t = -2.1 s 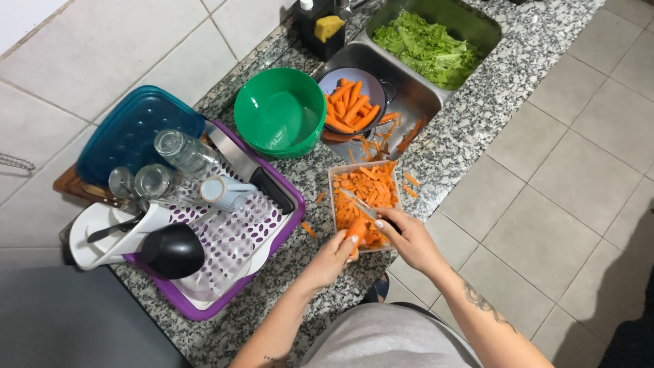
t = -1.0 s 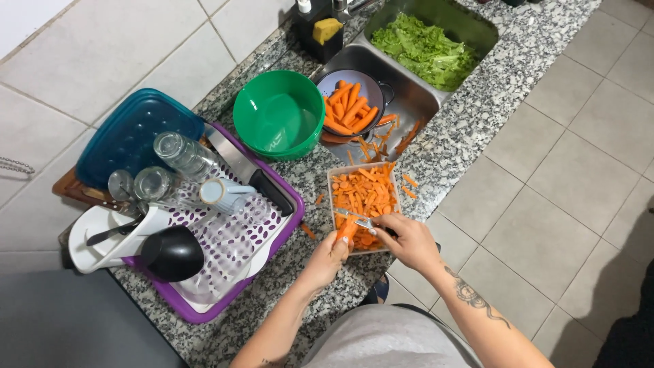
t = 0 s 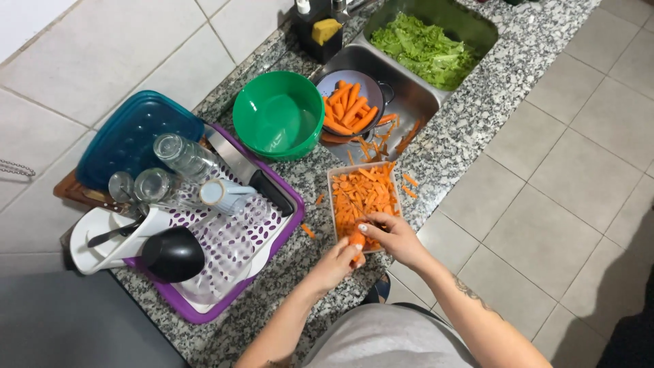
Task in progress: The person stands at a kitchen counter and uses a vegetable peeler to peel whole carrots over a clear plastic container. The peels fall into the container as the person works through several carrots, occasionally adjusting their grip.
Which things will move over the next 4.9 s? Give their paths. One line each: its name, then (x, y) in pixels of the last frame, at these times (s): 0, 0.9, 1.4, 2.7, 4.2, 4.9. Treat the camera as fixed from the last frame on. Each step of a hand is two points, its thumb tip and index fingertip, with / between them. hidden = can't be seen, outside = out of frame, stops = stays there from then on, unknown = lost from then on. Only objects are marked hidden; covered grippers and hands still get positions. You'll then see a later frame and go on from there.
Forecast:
black-handled peeler knife: (374, 224) (375, 232) (389, 212) (378, 227) (370, 222) (387, 214)
short thick carrot: (357, 245) (348, 235) stops
left hand: (359, 247)/(365, 252) (350, 244)/(352, 252) (343, 240)/(356, 248) (351, 237)/(359, 247) (348, 242)/(356, 250) (345, 242)/(359, 249)
right hand: (360, 225)/(358, 220) (377, 237)/(376, 231) (390, 220)/(388, 213) (379, 233)/(378, 228) (369, 228)/(369, 221) (387, 218)/(385, 215)

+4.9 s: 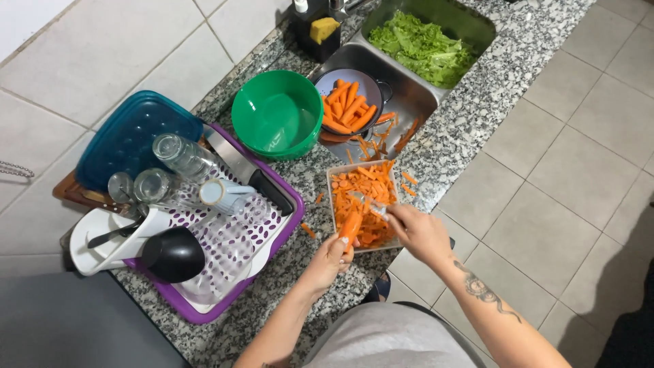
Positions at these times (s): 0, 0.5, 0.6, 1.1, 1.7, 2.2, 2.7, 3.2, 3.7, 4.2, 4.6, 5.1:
black-handled peeler knife: (386, 213) (391, 205) (381, 217) (373, 227) (369, 203) (377, 205) (406, 187) (388, 198) (401, 117) (412, 177) (392, 192) (433, 234)
short thick carrot: (349, 230) (350, 229) (347, 229) (340, 235) (356, 231) (357, 221) (379, 195) (372, 215) (380, 121) (329, 95) stops
clear plastic container of carrot peels: (364, 205) (364, 205) (364, 205) (364, 205) (364, 205) (364, 205) (364, 205) (364, 205) (364, 205) (364, 205) (363, 208) (402, 227)
left hand: (345, 241)/(359, 247) (347, 236)/(357, 248) (344, 234)/(353, 245) (337, 230)/(342, 248) (369, 236)/(361, 223) (360, 211)/(364, 210) (364, 227)/(358, 226) (364, 214)/(361, 197) (353, 224)/(356, 213) (311, 246)/(302, 226) (310, 232)/(311, 224) (319, 227)/(329, 196)
right hand: (387, 216)/(385, 213) (393, 209)/(390, 206) (385, 223)/(380, 218) (376, 231)/(374, 228) (364, 213)/(365, 216) (365, 209)/(368, 206) (387, 191)/(391, 180) (377, 201)/(379, 211) (391, 122)/(400, 119) (403, 190)/(414, 178) (387, 201)/(389, 191) (432, 247)/(435, 240)

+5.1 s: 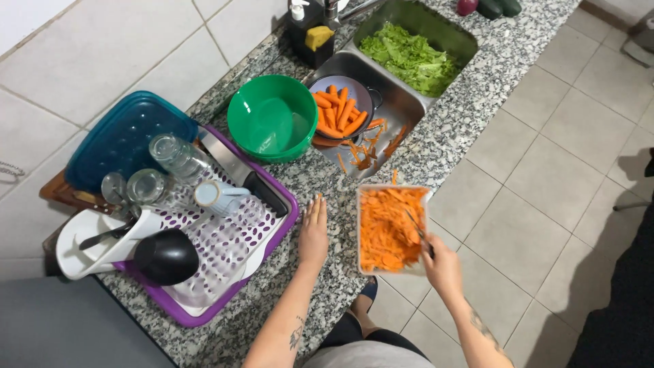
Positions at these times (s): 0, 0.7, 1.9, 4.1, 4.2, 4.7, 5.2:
black-handled peeler knife: (422, 236) (446, 262) (396, 220) hidden (475, 193) (387, 219) (387, 226)
long thick carrot: (328, 141) (328, 141) (328, 141) (356, 160) (366, 151) (361, 237) (361, 246)
clear plastic container of carrot peels: (393, 229) (429, 243) (360, 221) (365, 214) stops
left hand: (313, 229)/(323, 199) (396, 197)/(416, 175) (337, 266)/(348, 252) (363, 154)/(352, 172) (367, 160)/(361, 169) (353, 252)/(350, 226) (349, 256)/(347, 236)
right hand: (421, 248)/(424, 241) (443, 265)/(442, 272) (412, 249)/(402, 223) unknown

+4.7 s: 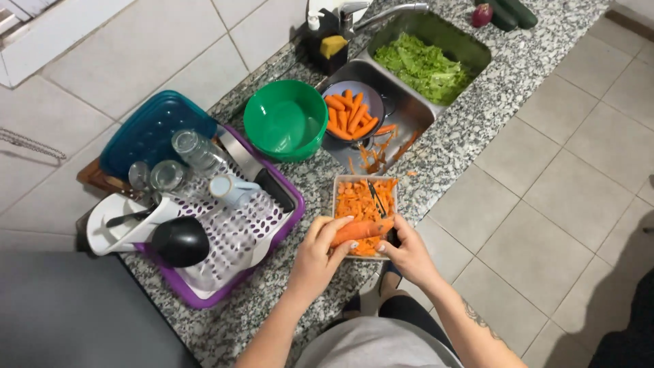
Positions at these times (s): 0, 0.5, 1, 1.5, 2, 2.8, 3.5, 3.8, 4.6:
black-handled peeler knife: (384, 216) (384, 222) (380, 219) (370, 217) (373, 230) (383, 227) (370, 227) (367, 228) (375, 242)
left hand: (351, 241)/(350, 218) (347, 246)/(346, 226) (367, 250)/(357, 232) (365, 245)/(355, 231) (351, 228)/(344, 224) (361, 238)/(351, 229) (361, 241)/(341, 234) (356, 247)/(348, 232) (357, 249)/(353, 244)
right hand: (377, 239)/(378, 229) (384, 244)/(380, 240) (379, 235)/(381, 237) (370, 224)/(374, 240) (373, 219)/(374, 236) (369, 238)/(384, 235) (367, 220)/(365, 241) (367, 222)/(368, 247) (378, 250)/(377, 238)

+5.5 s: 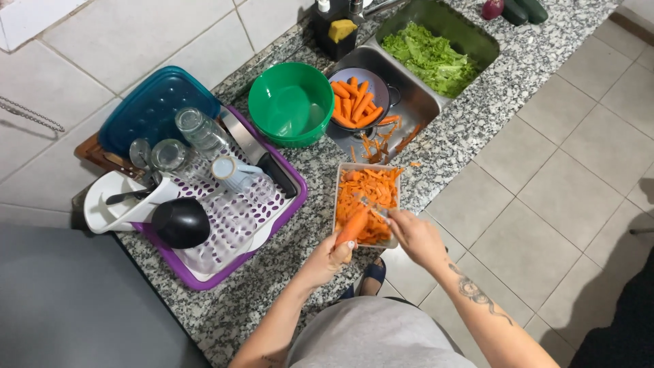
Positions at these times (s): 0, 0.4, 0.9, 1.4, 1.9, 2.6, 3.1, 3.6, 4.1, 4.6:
black-handled peeler knife: (385, 217) (375, 224) (389, 205) (379, 211) (382, 211) (373, 228) (391, 206) (395, 205) (382, 217) (367, 233)
left hand: (354, 239)/(357, 247) (356, 247)/(349, 245) (357, 247)/(357, 246) (350, 241)/(346, 234) (350, 244)/(345, 236) (351, 238)/(345, 244) (354, 240)/(350, 244) (352, 240)/(357, 241) stops
right hand: (387, 224)/(384, 216) (380, 227)/(377, 220) (391, 211)/(383, 208) (378, 221)/(378, 213) (386, 219)/(381, 212) (377, 233)/(376, 227) (388, 217)/(385, 212) (393, 214)/(393, 211) (383, 220)/(381, 215) (367, 239)/(366, 234)

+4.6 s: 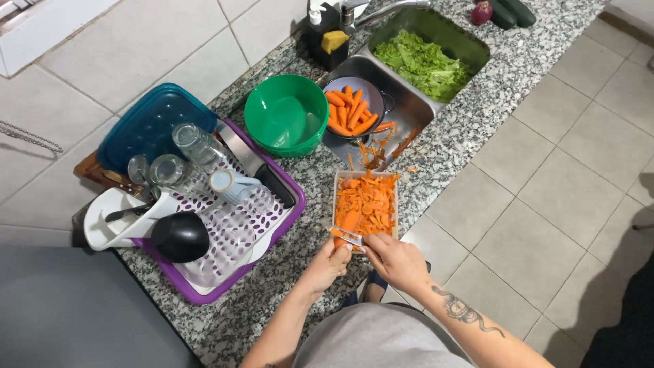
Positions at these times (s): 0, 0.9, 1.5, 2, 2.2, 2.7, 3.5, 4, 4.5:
black-handled peeler knife: (364, 241) (369, 218) (374, 221) (372, 224) (362, 240) (364, 240) (393, 211) (393, 216) (364, 241)
left hand: (351, 248)/(355, 245) (353, 245)/(360, 254) (348, 246)/(344, 250) (347, 244)/(343, 247) (348, 244)/(346, 247) (356, 241)/(354, 245) (343, 241)/(345, 238) (342, 244)/(345, 242) (343, 245)/(341, 239)
right hand: (365, 247)/(364, 242) (369, 217)/(364, 223) (373, 229)/(373, 226) (372, 229)/(370, 228) (363, 245)/(362, 240) (366, 244)/(363, 240) (403, 227)/(396, 211) (400, 225)/(403, 214) (377, 248)/(369, 233)

